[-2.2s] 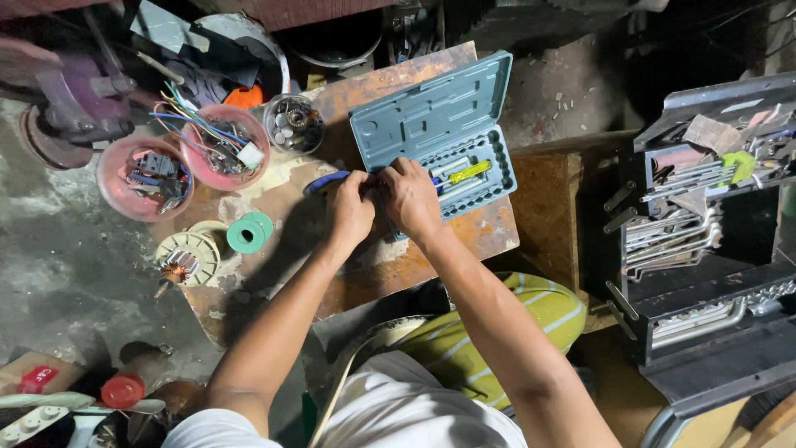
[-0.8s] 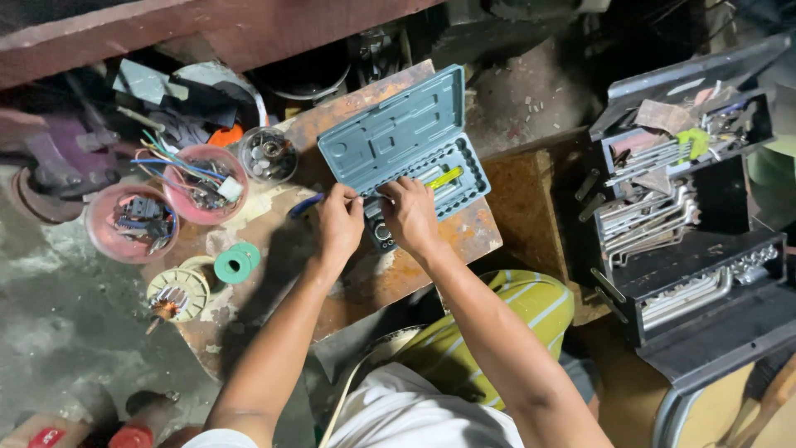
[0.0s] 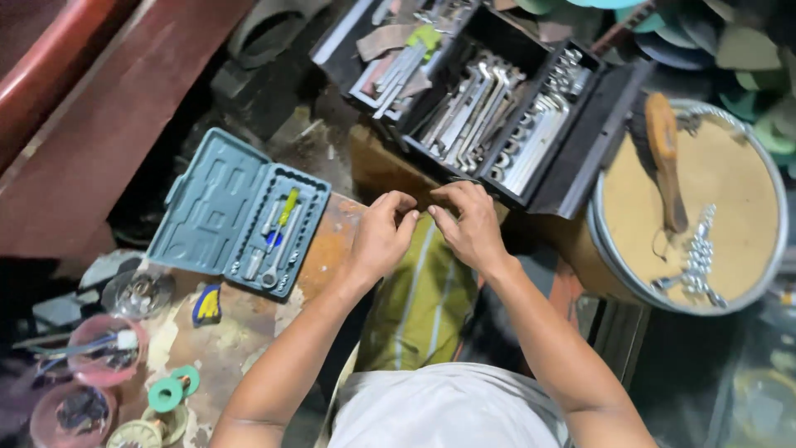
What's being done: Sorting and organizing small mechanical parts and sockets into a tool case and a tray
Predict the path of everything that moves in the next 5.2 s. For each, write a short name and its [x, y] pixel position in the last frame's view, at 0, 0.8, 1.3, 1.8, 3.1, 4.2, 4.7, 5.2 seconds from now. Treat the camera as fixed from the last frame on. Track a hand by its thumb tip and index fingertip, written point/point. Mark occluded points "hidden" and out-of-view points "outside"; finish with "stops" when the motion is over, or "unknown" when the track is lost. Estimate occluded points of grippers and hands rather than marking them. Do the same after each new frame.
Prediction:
small chrome socket: hidden hidden hidden hidden [697, 148] [687, 247] [599, 274] [502, 271]
left hand: [416, 216]/[415, 207] [648, 250]/[645, 240] [689, 180]/[685, 170] [673, 147]/[671, 140] [667, 150]/[671, 141] [676, 257]/[687, 241] [596, 284]/[593, 268] [491, 272]/[489, 264]
right hand: [430, 211]/[431, 197] [668, 253]/[676, 242] [701, 190]/[706, 179] [722, 134]/[708, 143] [711, 147]/[702, 143] [683, 259]/[690, 249] [602, 285]/[600, 276] [516, 284]/[511, 273]

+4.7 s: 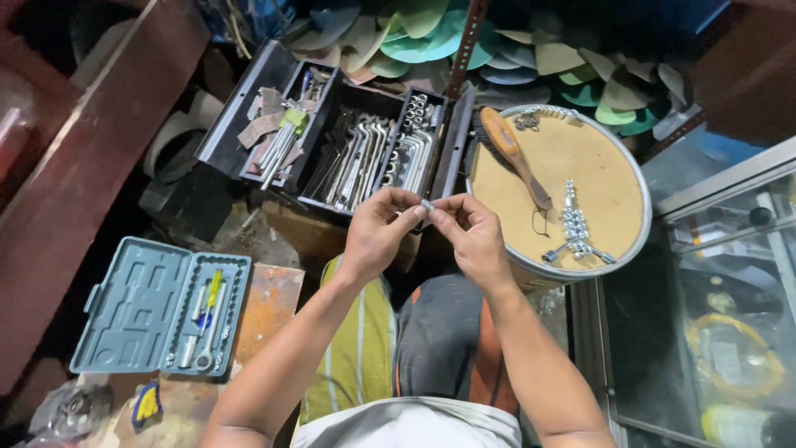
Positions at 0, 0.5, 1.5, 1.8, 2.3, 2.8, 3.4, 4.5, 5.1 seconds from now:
small chrome socket: [427, 205] [349, 226] [182, 307] [175, 325] [140, 330] [178, 333] [188, 335] hidden hidden
left hand: [422, 211]/[420, 202] [340, 229]/[342, 226] [183, 305]/[190, 310] [184, 329]/[188, 326] [153, 346]/[150, 347] [171, 345]/[167, 341] [177, 345]/[177, 339] [188, 292]/[186, 283] [340, 206]/[339, 195]
right hand: [433, 213]/[434, 208] [361, 231]/[358, 226] [169, 310]/[167, 304] [168, 328]/[160, 322] [146, 334]/[142, 327] [185, 335]/[182, 328] [200, 342]/[191, 330] [199, 292]/[190, 283] [356, 205]/[356, 194]

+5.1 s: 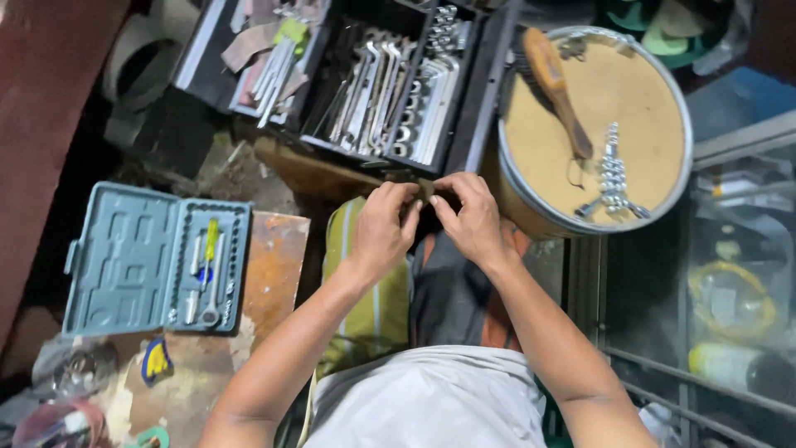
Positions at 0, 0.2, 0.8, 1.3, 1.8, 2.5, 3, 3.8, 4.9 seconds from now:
small chrome socket: hidden hidden hidden hidden hidden hidden hidden [660, 129] [341, 270]
left hand: [419, 205]/[418, 191] [493, 201]/[495, 189] [592, 182]/[599, 173] [624, 179]/[630, 168] [611, 143]/[616, 132] [598, 99]/[603, 87] [607, 144]/[611, 139] [635, 149]/[643, 131] [349, 269]/[343, 259]
right hand: [433, 200]/[433, 186] [503, 199]/[508, 185] [641, 185]/[637, 173] [636, 174]/[642, 165] [615, 137]/[624, 130] [605, 105]/[593, 101] [637, 144]/[619, 146] [648, 138]/[647, 130] [356, 259]/[352, 242]

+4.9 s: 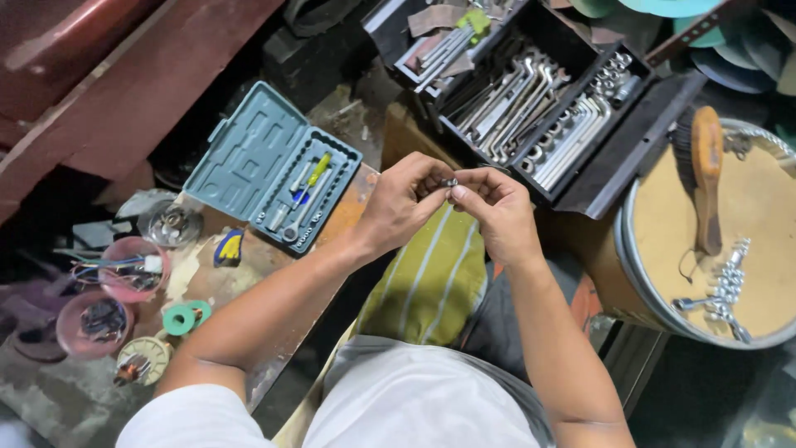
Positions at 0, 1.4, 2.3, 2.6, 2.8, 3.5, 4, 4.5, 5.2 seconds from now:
small chrome socket: [450, 183] [283, 180] [285, 180] [286, 176] [286, 176] hidden hidden hidden hidden
left hand: [450, 192]/[451, 179] [285, 196]/[285, 189] [287, 197]/[289, 198] [290, 199]/[290, 198] [290, 189]/[287, 179] [465, 156]/[471, 146] [629, 225]/[640, 220] [723, 246]/[728, 239] [726, 226]/[720, 230]
right hand: [456, 190]/[458, 176] [298, 194]/[296, 186] [300, 195]/[299, 185] [298, 194]/[298, 184] [306, 189]/[304, 178] [476, 163]/[483, 149] [639, 229]/[649, 222] [745, 256]/[754, 248] [730, 244]/[744, 227]

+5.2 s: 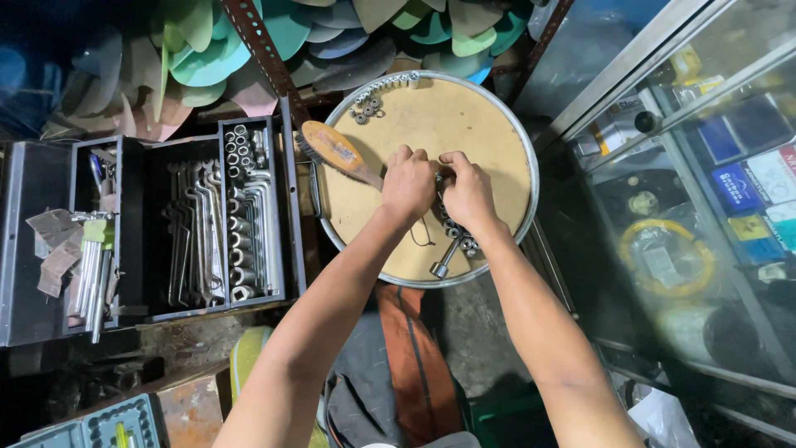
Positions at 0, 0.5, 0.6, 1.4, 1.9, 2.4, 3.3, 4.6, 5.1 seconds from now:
small chrome socket: hidden [439, 172] [438, 178] [306, 391] outside outside hidden outside outside
left hand: [429, 176]/[434, 177] [430, 176]/[435, 173] [433, 187]/[436, 176] [305, 379]/[313, 354] [207, 436]/[223, 420] outside outside outside outside
right hand: [449, 180]/[441, 161] [450, 188]/[444, 157] [456, 193]/[443, 162] [322, 397]/[305, 378] outside outside outside outside outside

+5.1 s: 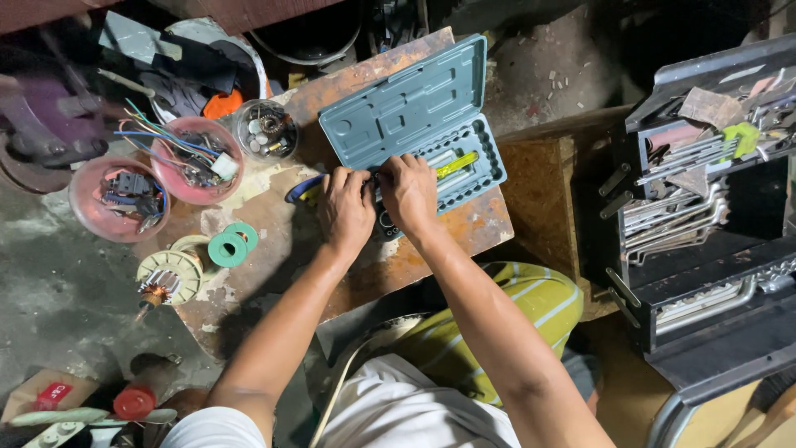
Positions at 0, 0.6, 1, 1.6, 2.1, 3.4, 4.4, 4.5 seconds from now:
small chrome socket: [374, 175] [396, 167] [396, 167] hidden hidden hidden hidden hidden
left hand: [371, 187]/[369, 178] [419, 206]/[421, 197] [495, 223]/[498, 216] [618, 283]/[624, 275] [762, 409]/[781, 405] outside outside outside
right hand: [377, 177]/[385, 175] [433, 202]/[438, 195] [505, 221]/[506, 211] [626, 297]/[635, 283] [764, 414]/[780, 407] outside outside outside

